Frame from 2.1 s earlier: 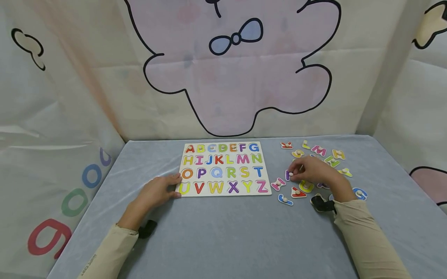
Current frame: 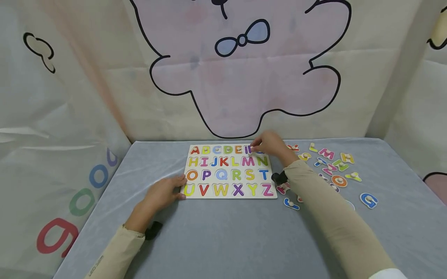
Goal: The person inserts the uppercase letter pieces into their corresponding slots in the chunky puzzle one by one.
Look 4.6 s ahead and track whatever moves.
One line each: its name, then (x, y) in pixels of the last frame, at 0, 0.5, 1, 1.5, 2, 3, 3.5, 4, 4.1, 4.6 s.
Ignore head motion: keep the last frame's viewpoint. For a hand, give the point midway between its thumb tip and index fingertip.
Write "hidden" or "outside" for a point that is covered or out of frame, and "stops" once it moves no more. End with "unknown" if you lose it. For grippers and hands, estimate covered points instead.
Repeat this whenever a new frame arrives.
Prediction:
blue letter G piece: (368, 201) (368, 201) (368, 201) (368, 201) (368, 200) (356, 183) (310, 170) (291, 173) stops
right hand: (255, 149) (250, 149) (274, 151) (335, 163) (375, 200) (359, 185) (313, 173) (294, 173) stops

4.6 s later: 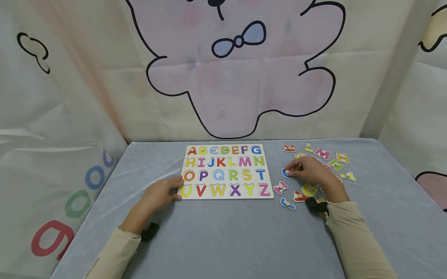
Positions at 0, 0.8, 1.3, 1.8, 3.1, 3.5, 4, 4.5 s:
blue letter G piece: (287, 173) (284, 172) (266, 156) (256, 149) stops
right hand: (289, 174) (287, 173) (268, 157) (258, 149) (337, 153) (354, 149) (349, 157) (347, 154)

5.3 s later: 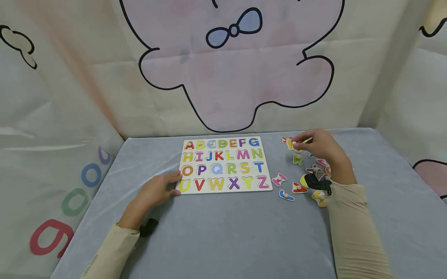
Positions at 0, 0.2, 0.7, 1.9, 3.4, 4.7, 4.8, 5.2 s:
yellow-orange letter H piece: (291, 144) (283, 154) (278, 159) (208, 155) (188, 157) stops
right hand: (297, 145) (288, 154) (284, 160) (209, 156) (201, 151) (286, 181) (285, 182) (282, 178)

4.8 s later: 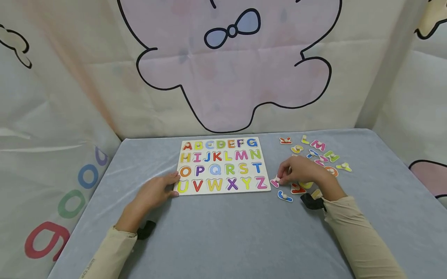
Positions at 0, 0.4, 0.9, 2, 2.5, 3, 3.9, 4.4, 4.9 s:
pink letter I piece: (276, 181) (277, 178) (278, 171) (274, 169) (273, 167) (244, 161) (198, 157) stops
right hand: (283, 182) (281, 179) (281, 173) (276, 169) (274, 168) (245, 163) (199, 157) (199, 156) (240, 156)

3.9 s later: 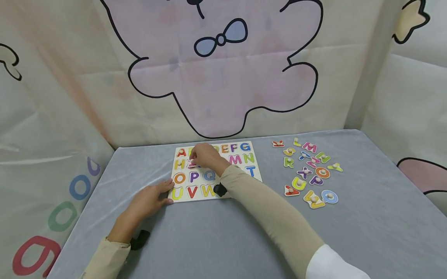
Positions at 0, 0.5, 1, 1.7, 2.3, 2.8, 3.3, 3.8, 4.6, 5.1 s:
blue letter J piece: (279, 199) (279, 199) (279, 199) (279, 199) (276, 199) (276, 173) (276, 172) (276, 170) (218, 160) (201, 163)
right hand: (193, 163) (193, 162) (233, 161) (288, 157) (282, 200) (280, 174) (280, 172) (278, 171) (220, 161) (204, 163)

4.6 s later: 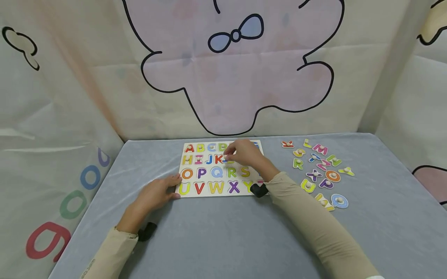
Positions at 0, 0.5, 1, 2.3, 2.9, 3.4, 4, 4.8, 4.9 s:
blue letter J piece: (226, 158) (209, 159) stops
red letter K piece: (287, 144) (287, 144) (287, 144) (287, 146) (273, 166) (274, 165) (272, 163) (234, 158) (228, 158)
right hand: (228, 159) (212, 160) (217, 155) (291, 147) (275, 167) (276, 167) (273, 162) (235, 159) (229, 158)

